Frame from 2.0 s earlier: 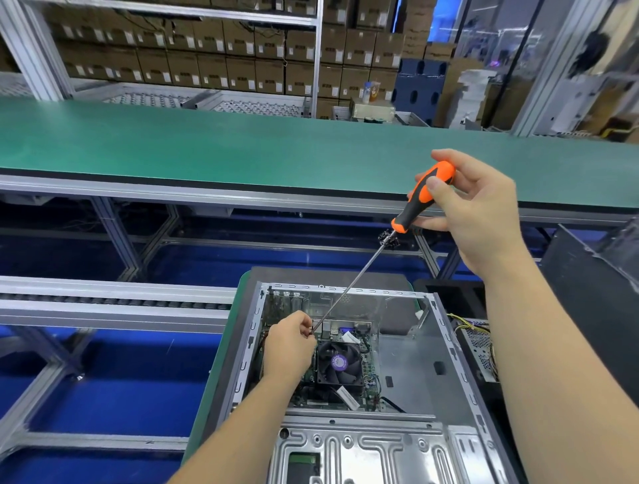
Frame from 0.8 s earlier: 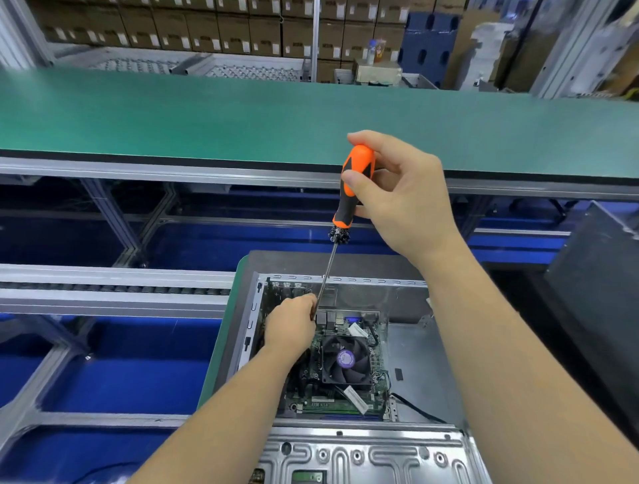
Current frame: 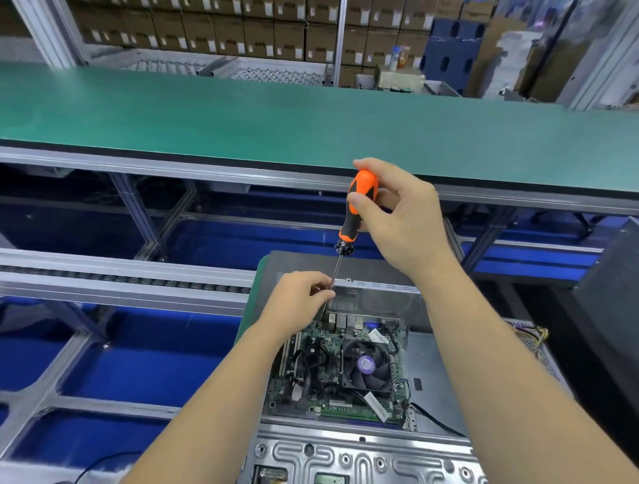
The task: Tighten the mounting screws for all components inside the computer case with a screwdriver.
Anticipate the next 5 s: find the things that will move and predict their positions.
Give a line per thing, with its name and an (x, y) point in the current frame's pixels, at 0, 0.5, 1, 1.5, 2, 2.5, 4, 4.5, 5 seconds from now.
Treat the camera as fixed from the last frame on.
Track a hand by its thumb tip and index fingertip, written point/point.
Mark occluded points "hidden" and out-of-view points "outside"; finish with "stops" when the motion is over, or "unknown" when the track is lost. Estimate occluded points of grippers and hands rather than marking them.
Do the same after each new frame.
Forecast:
orange and black screwdriver: (345, 242) (341, 245) (340, 246) (340, 249) (338, 249) (339, 252) (333, 254) (335, 257) (342, 257)
left hand: (331, 290)/(332, 285) (333, 286)/(331, 283) (331, 287)/(329, 283) (330, 289)/(328, 286) (330, 291)/(326, 288) (328, 291)/(327, 287) (331, 282)/(323, 293) (336, 283)/(323, 295) (337, 284)/(333, 289)
right hand: (350, 195)/(353, 166) (341, 200)/(342, 173) (340, 202)/(341, 175) (339, 207)/(341, 179) (337, 208)/(339, 181) (327, 213)/(342, 187) (325, 222)/(324, 190) (314, 219)/(346, 217) (325, 225)/(339, 209)

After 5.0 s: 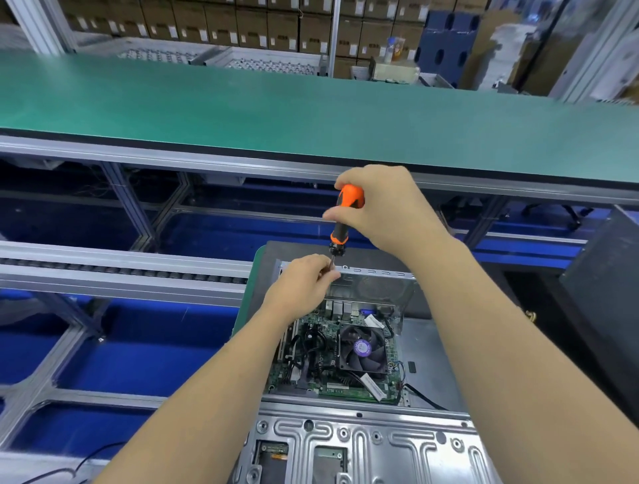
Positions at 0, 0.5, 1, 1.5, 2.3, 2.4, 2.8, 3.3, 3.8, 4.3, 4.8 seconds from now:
orange and black screwdriver: (338, 244) (331, 237) (336, 241) (337, 241) (377, 243) (383, 245) (438, 236) (457, 222) (454, 226) stops
left hand: (334, 271)/(330, 277) (326, 265)/(326, 272) (330, 269)/(328, 274) (331, 267)/(325, 278) (359, 248)/(365, 250) (358, 247)/(364, 249) (318, 292)/(320, 287) (321, 308)/(325, 304) (317, 313)/(322, 307) stops
right hand: (323, 211)/(337, 196) (325, 206)/(323, 184) (325, 207)/(346, 199) (327, 212)/(328, 174) (384, 203)/(393, 181) (396, 202)/(406, 182) (463, 190)/(483, 169) (508, 171)/(524, 153) (504, 172)/(521, 156) (499, 173)/(517, 155) (500, 176)/(518, 158)

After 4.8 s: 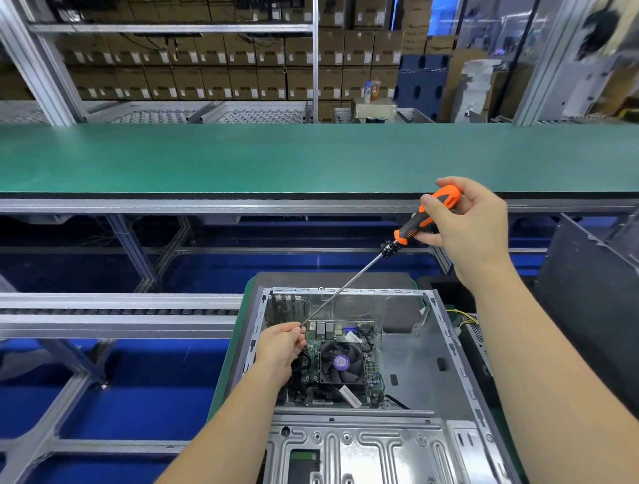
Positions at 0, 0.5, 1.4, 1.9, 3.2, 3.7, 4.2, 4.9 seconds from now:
orange and black screwdriver: (392, 245) (393, 246) (385, 244) (379, 240) (347, 235) stops
right hand: (422, 199)/(432, 185) (422, 202)/(434, 186) (405, 201)/(418, 185) (395, 194)/(408, 178) (354, 188)/(363, 162) (353, 190)/(359, 164) (355, 190)/(362, 164) (357, 198)/(360, 165)

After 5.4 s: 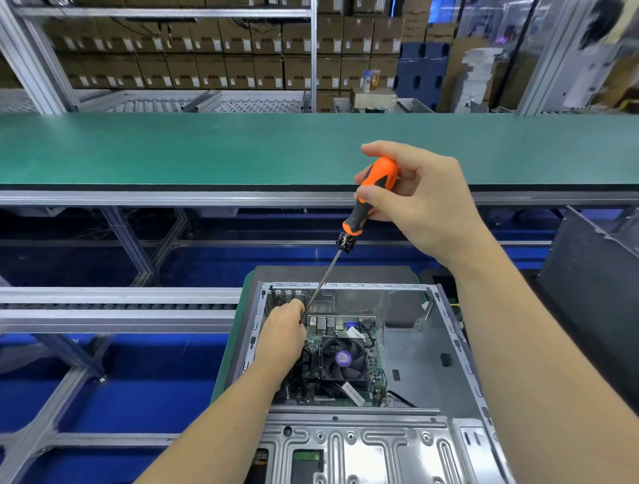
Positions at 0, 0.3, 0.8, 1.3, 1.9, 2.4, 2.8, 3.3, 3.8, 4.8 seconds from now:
orange and black screwdriver: (348, 236) (350, 236) (344, 239) (303, 258) (303, 252) (312, 249) (300, 253) (295, 256) (287, 255) (285, 253)
left hand: (295, 324)/(299, 321) (296, 323)/(301, 321) (290, 298)/(301, 283) (299, 292)/(298, 284) (277, 352)/(275, 357) (299, 363)/(296, 373) (309, 360)/(302, 366) (313, 363)/(302, 368) (312, 361)/(303, 366) (287, 283)/(287, 290)
right hand: (361, 195)/(363, 152) (362, 194)/(365, 152) (353, 197)/(357, 161) (294, 224)/(296, 198) (300, 217)/(300, 192) (309, 213)/(311, 189) (300, 221)/(302, 195) (293, 223)/(295, 200) (281, 225)/(285, 203) (268, 227)/(267, 198)

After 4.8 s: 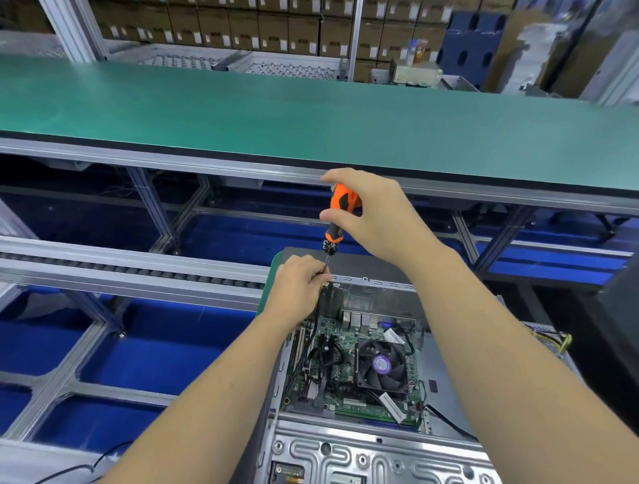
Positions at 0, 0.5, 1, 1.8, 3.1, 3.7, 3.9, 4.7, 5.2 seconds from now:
orange and black screwdriver: (332, 242) (334, 247) (334, 246) (339, 249) (343, 249) (344, 251) (344, 250) (347, 254) (341, 252)
left hand: (327, 274)/(326, 282) (329, 275)/(328, 281) (327, 274)/(328, 276) (320, 276)/(325, 283) (332, 273)/(332, 271) (334, 274)/(333, 271) (335, 274)/(333, 271) (335, 277)/(334, 278) (331, 276)/(332, 281)
right hand: (322, 213)/(323, 178) (323, 213)/(334, 200) (328, 210)/(335, 188) (349, 218)/(338, 200) (343, 204)/(346, 187) (344, 205)/(347, 187) (344, 204)/(346, 185) (335, 212)/(367, 211) (348, 215)/(339, 194)

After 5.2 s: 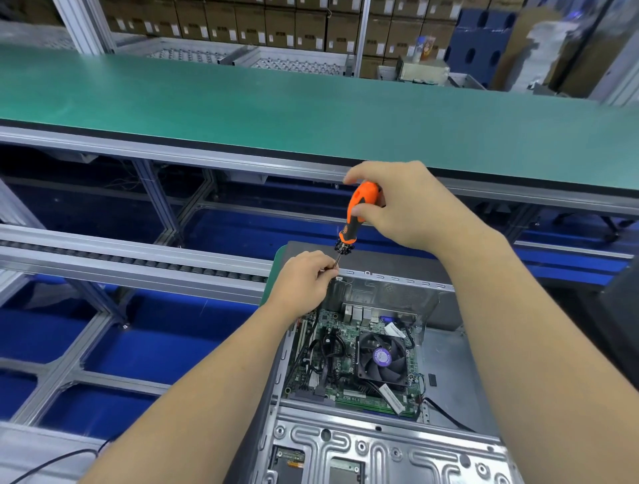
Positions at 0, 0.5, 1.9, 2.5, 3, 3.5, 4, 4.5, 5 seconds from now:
orange and black screwdriver: (344, 245) (374, 244) (371, 258) (406, 252) (382, 261) (380, 258) (393, 254) (434, 256) (443, 258)
left hand: (334, 269)/(335, 275) (318, 271)/(332, 270) (348, 355)/(342, 351) (323, 340)/(326, 343) (347, 350)/(335, 361) (339, 345)/(329, 352) (315, 328)/(322, 332) (327, 322)/(319, 310) (330, 321)/(328, 315)
right hand: (352, 207)/(344, 187) (395, 206)/(386, 184) (391, 226)/(384, 204) (434, 216)/(427, 194) (404, 229)/(400, 209) (403, 224)/(398, 204) (422, 217)/(417, 197) (478, 218)/(475, 193) (490, 219)/(486, 195)

